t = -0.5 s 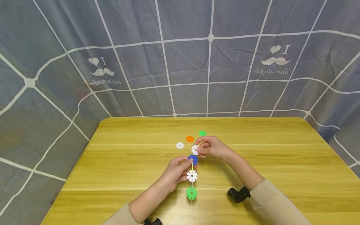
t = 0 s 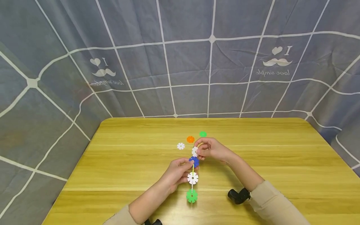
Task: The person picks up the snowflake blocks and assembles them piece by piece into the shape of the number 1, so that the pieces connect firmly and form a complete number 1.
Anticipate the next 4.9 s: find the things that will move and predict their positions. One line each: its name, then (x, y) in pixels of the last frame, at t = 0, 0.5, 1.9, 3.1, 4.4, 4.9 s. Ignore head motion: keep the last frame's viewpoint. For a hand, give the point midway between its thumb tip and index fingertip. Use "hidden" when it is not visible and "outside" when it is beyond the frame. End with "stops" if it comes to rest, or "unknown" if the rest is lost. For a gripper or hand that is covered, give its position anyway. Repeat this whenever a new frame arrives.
left hand: (193, 164) (193, 164) (196, 163) (197, 159) (194, 155) (193, 155)
right hand: (193, 151) (192, 153) (193, 152) (193, 155) (202, 132) (201, 135)

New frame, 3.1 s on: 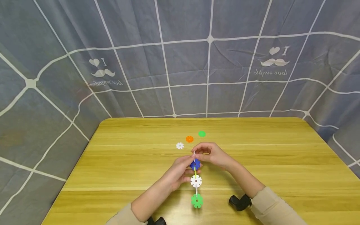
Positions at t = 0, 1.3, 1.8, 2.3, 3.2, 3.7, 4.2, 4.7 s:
green snowflake block: (202, 134) (202, 134) (202, 132) (204, 133) (192, 141) (191, 145) (191, 144) (194, 144)
right hand: (192, 155) (201, 132) (200, 135) (202, 135) (191, 141) (189, 144) stops

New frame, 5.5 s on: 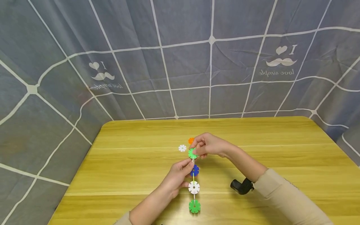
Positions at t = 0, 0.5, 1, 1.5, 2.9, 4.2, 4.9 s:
right hand: (191, 153) (190, 154) (191, 152) (192, 152) (195, 147) (189, 142) (191, 142)

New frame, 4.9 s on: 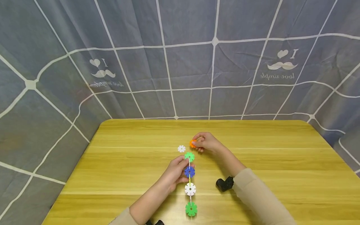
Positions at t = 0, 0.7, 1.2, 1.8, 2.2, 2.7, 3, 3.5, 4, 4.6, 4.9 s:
chain of snowflake blocks: (190, 189) (192, 192) (192, 191) (191, 191) (191, 191) (192, 193) (192, 193) stops
white snowflake block: (190, 164) (191, 166) (192, 166) (191, 165) (192, 165) (193, 167) stops
green snowflake block: (190, 157) (192, 159) (193, 158) (192, 158) (193, 157) (194, 159) (195, 158) (195, 160) stops
orange snowflake block: (193, 144) (192, 149) (194, 149) (193, 148) (193, 148) (195, 149) (196, 148) (194, 152) stops
left hand: (189, 161) (191, 162) (192, 162) (191, 162) (192, 161) (193, 162) (194, 162) (194, 164) stops
right hand: (191, 143) (190, 147) (192, 147) (190, 146) (191, 146) (193, 147) (193, 147) (192, 150) stops

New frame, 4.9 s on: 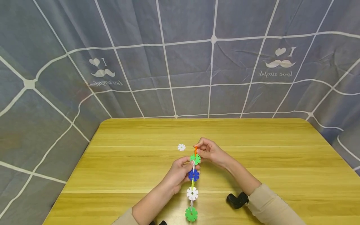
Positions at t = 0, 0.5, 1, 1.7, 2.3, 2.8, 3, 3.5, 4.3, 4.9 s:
white snowflake block: (194, 166) (194, 166) (195, 168) (190, 168) (187, 167) (186, 167) (187, 166) (188, 167) (188, 166) (189, 163)
green snowflake block: (196, 159) (195, 158) (195, 160) (191, 160) (188, 159) (187, 159) (188, 159) (189, 159) (190, 158) (190, 155)
orange snowflake block: (196, 151) (194, 151) (194, 152) (189, 153) (186, 151) (185, 150) (186, 150) (188, 149) (189, 150) (190, 147)
white snowflake block: (181, 147) (181, 147) (181, 147) (181, 147) (182, 147) (187, 145) (188, 143) (190, 142) (188, 143) (189, 140)
left hand: (195, 162) (194, 159) (195, 156) (190, 153) (187, 152) (186, 153) (187, 153) (189, 153) (190, 152) (190, 146)
right hand: (193, 150) (192, 150) (192, 151) (187, 144) (181, 148) (183, 145) (186, 141) (187, 140) (187, 142) (189, 138)

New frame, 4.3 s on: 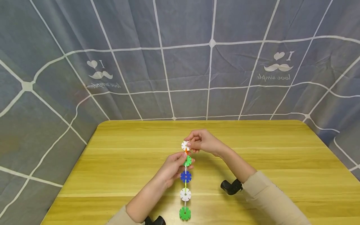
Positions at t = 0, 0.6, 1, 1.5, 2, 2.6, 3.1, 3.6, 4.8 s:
chain of snowflake blocks: (186, 194) (186, 191) (190, 188) (193, 185) (190, 177) (189, 172) (189, 171) (191, 168) (192, 159)
white snowflake block: (186, 169) (187, 165) (190, 163) (191, 160) (186, 154) (183, 150) (184, 149) (188, 146) (191, 140)
green snowflake block: (187, 161) (188, 158) (190, 155) (190, 153) (185, 147) (182, 144) (183, 142) (187, 139) (191, 134)
orange snowflake block: (187, 153) (188, 150) (189, 147) (189, 145) (183, 140) (180, 137) (181, 136) (186, 133) (190, 129)
white snowflake block: (186, 146) (187, 142) (188, 139) (189, 138) (182, 133) (178, 131) (179, 129) (184, 127) (190, 123)
left hand: (188, 155) (188, 148) (185, 145) (185, 144) (179, 140) (175, 137) (177, 135) (181, 133) (186, 130)
right hand: (185, 144) (187, 140) (189, 139) (194, 138) (197, 154) (190, 167) (188, 164) (189, 166) (193, 154)

